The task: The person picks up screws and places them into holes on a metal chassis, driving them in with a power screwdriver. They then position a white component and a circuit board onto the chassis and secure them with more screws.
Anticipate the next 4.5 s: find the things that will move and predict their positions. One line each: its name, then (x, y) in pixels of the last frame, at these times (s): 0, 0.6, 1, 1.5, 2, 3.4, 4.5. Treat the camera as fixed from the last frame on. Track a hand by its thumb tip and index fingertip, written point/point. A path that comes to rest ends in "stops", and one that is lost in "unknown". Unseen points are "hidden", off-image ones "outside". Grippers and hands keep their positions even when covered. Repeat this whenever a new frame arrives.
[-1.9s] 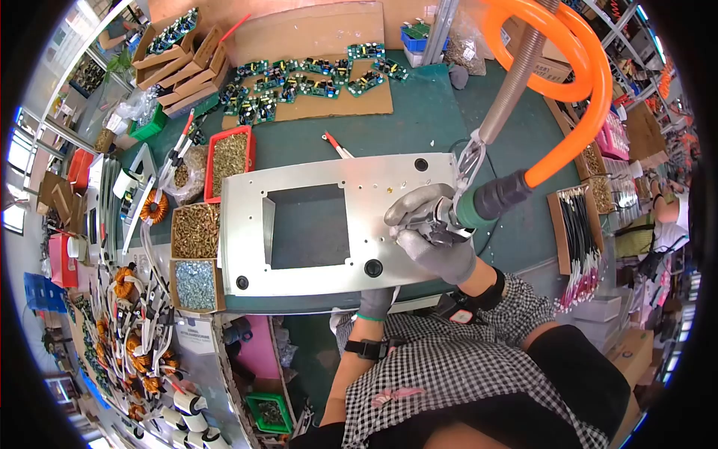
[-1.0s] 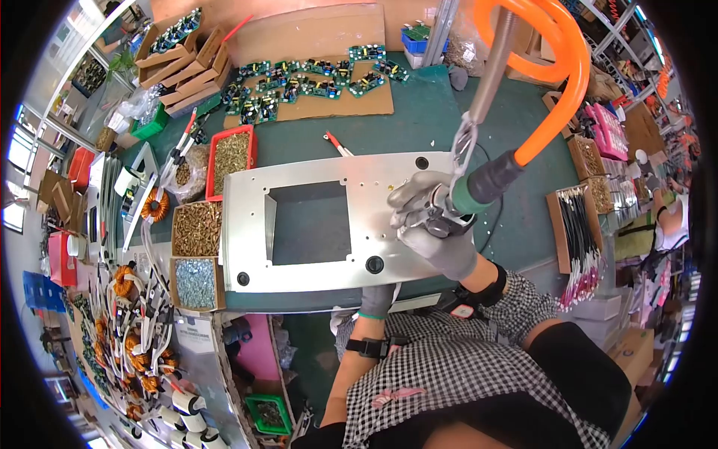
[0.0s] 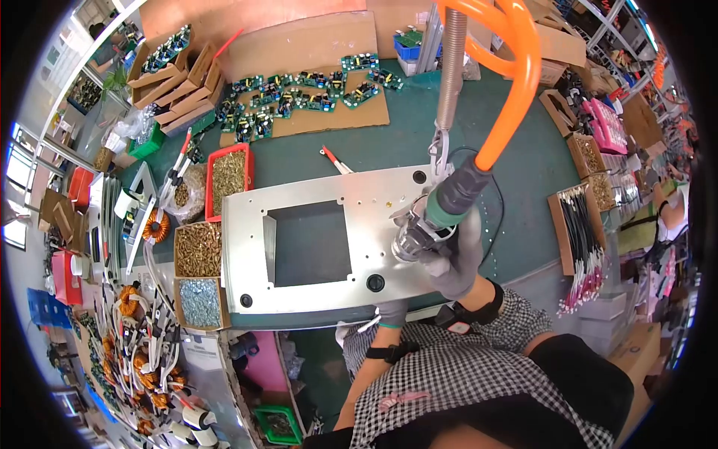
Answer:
silver pneumatic screwdriver with orange hose: (422, 230) (443, 236) (449, 234) (452, 239) (433, 237) (439, 239) (442, 239)
right hand: (419, 256)/(409, 216) (404, 252)/(407, 227) (405, 248)/(415, 224) (409, 250)/(421, 212) (472, 250)/(435, 182) (405, 248)/(412, 227) (409, 247)/(414, 221)

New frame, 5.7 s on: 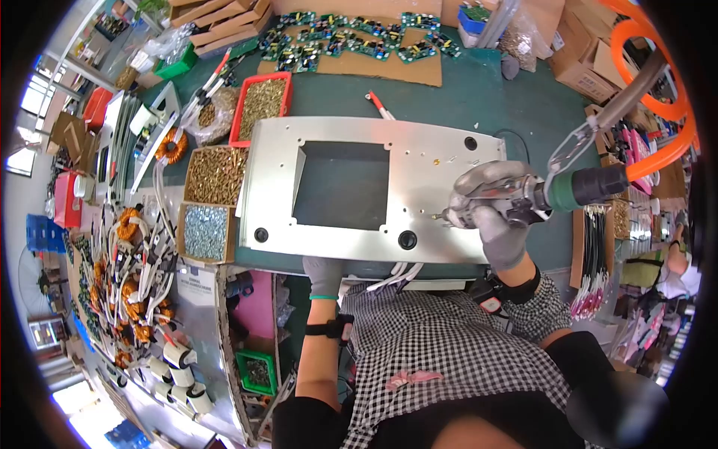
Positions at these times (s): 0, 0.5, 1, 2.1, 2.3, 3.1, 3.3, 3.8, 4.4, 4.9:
silver pneumatic screwdriver with orange hose: (510, 202) (492, 211) (493, 216) (499, 174) (505, 194) (505, 205) (503, 204) (504, 204) (506, 189) (509, 185)
left hand: (337, 243)/(331, 240) (312, 249)/(307, 243) (346, 240)/(340, 236) (425, 238)/(422, 223) (424, 239)/(421, 224) (430, 243)/(429, 225) (431, 244)/(429, 225) (425, 247)/(423, 229) (413, 238)/(409, 223) (397, 267)/(400, 263)
right hand: (471, 204)/(487, 172) (477, 203)/(484, 165) (473, 212)/(483, 174) (471, 182)/(477, 145) (468, 193)/(483, 157) (461, 205)/(485, 177) (459, 206)/(483, 179) (461, 209)/(484, 179) (463, 200)/(484, 156) (467, 195)/(487, 143)

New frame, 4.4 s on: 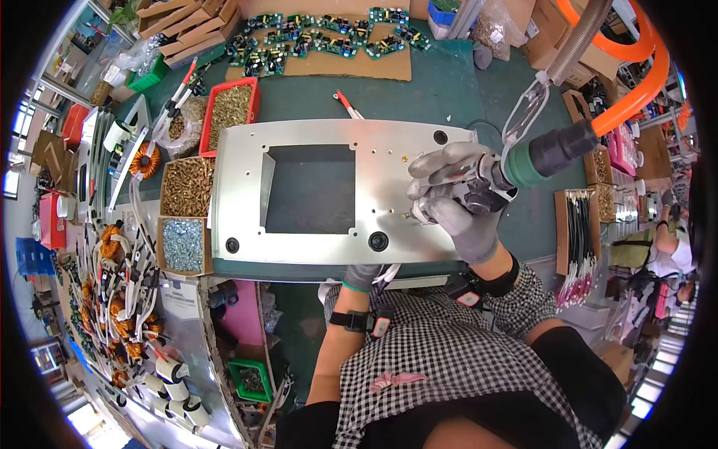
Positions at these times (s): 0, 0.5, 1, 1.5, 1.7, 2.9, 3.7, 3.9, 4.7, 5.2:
silver pneumatic screwdriver with orange hose: (473, 186) (477, 181) (463, 182) (449, 169) stops
left hand: (388, 237)/(383, 223) (371, 269)/(375, 264) (358, 359)/(365, 325) (434, 344)/(435, 361) (433, 346)/(441, 367) (461, 359)/(424, 337) (411, 251)/(375, 225) (395, 248)/(397, 224) (415, 294)/(389, 212) (361, 269)/(364, 257)
right hand: (428, 201)/(447, 152) (432, 195)/(452, 138) (445, 206)/(458, 147) (472, 358)/(484, 336) (473, 364)/(484, 351) (465, 372)/(475, 366) (420, 307)/(430, 295) (415, 297)/(421, 288) (408, 311)/(409, 297) (422, 270)/(416, 261)

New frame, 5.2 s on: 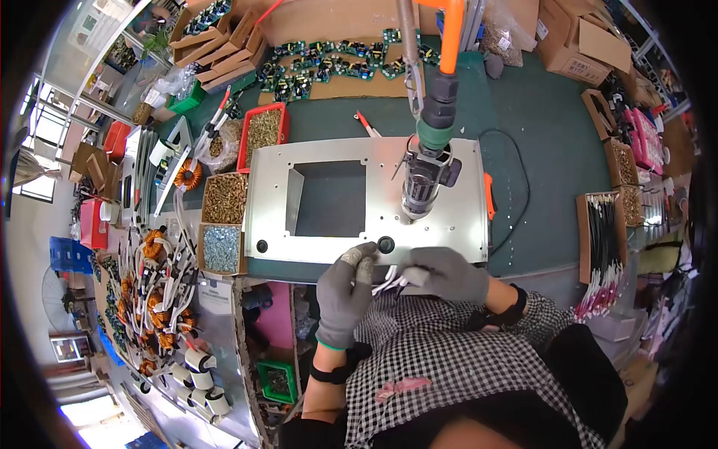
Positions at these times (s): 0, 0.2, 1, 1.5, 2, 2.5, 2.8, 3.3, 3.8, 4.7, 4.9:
silver pneumatic screwdriver with orange hose: (425, 176) (430, 177) (422, 174) (329, 239) (298, 290) (484, 280) (532, 233) (459, 176) (312, 175) (173, 90) (155, 65)
white cylindrical capacitor: (199, 360) (199, 360) (199, 360) (192, 358) (176, 356) (311, 209) (394, 181) stops
left hand: (363, 266)/(367, 255) (362, 281)/(370, 276) (306, 308)/(315, 305) (200, 367)/(178, 364) (173, 367)/(158, 349) (303, 250)/(287, 182) (395, 213)/(380, 152) (211, 181)/(215, 177) (223, 145)/(221, 142) (247, 144)/(266, 143) (276, 151)/(304, 161)
right hand: (416, 268)/(412, 261) (438, 210)/(440, 165) (419, 180)/(406, 130) (345, 229)/(335, 179) (311, 277)/(322, 215) (455, 289)/(467, 235) (494, 257)/(505, 212) (440, 212)/(451, 169) (335, 212)/(354, 174) (242, 148)/(266, 53) (247, 142)/(257, 17)

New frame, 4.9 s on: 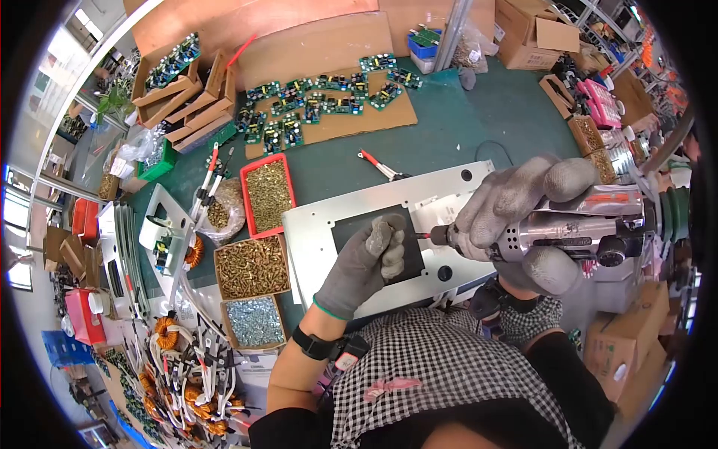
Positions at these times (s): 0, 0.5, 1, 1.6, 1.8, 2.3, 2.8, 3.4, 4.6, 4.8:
silver pneumatic screwdriver with orange hose: (550, 233) (562, 214) (537, 162) (492, 180) (487, 185) (503, 156) (531, 219) (535, 247) (485, 250) (478, 259)
left hand: (379, 230)/(398, 230) (419, 213)/(442, 238) (438, 230)/(412, 202) (435, 253)/(419, 199) (433, 253)/(419, 200) (385, 230)/(384, 213) (403, 241)/(417, 240) (422, 247)/(431, 254) (429, 248)/(426, 200) (427, 247)/(427, 197)
right hand: (531, 264)/(557, 170) (540, 232)/(556, 162) (508, 163)/(514, 119) (463, 173)/(463, 137) (454, 177)/(459, 149) (461, 170)/(470, 127) (509, 244)/(512, 178) (508, 266)/(521, 207) (454, 257)/(465, 226) (449, 262)/(459, 231)

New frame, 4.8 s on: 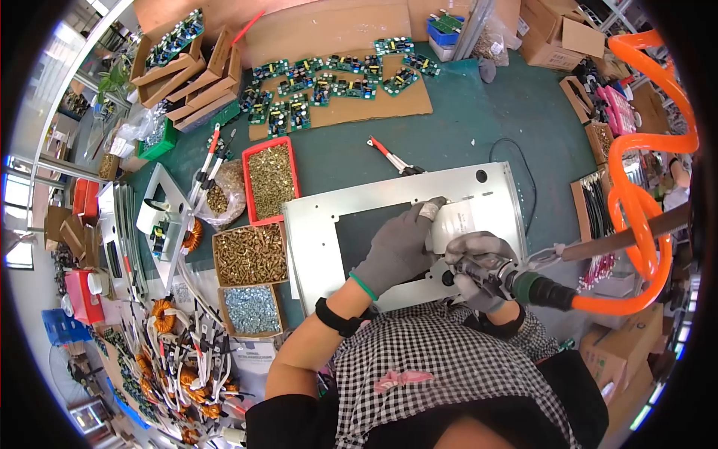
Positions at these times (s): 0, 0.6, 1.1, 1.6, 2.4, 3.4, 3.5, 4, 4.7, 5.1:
silver pneumatic screwdriver with orange hose: (487, 273) (591, 158) (498, 108) (415, 137) stops
green circuit board: (298, 113) (299, 112) (312, 115) (474, 231) (490, 221) stops
orange and black electric drill: hidden hidden hidden (525, 201) (567, 201) (660, 278) (656, 276) (667, 296) (669, 284) (667, 266)
left hand: (435, 252)/(440, 200) (295, 119)/(300, 107) (308, 111)/(314, 105) (469, 222)/(500, 208) (479, 216)/(485, 187) (270, 175)/(271, 172) (261, 175)/(265, 176) (386, 205)/(398, 206) (510, 241)/(505, 267) (502, 232)/(499, 266)
right hand: (458, 277)/(472, 246) (549, 168)/(564, 136) (482, 115)/(488, 98) (546, 171)/(544, 161) (568, 200)/(560, 195) (674, 307)/(679, 275) (671, 306)/(676, 268) unknown

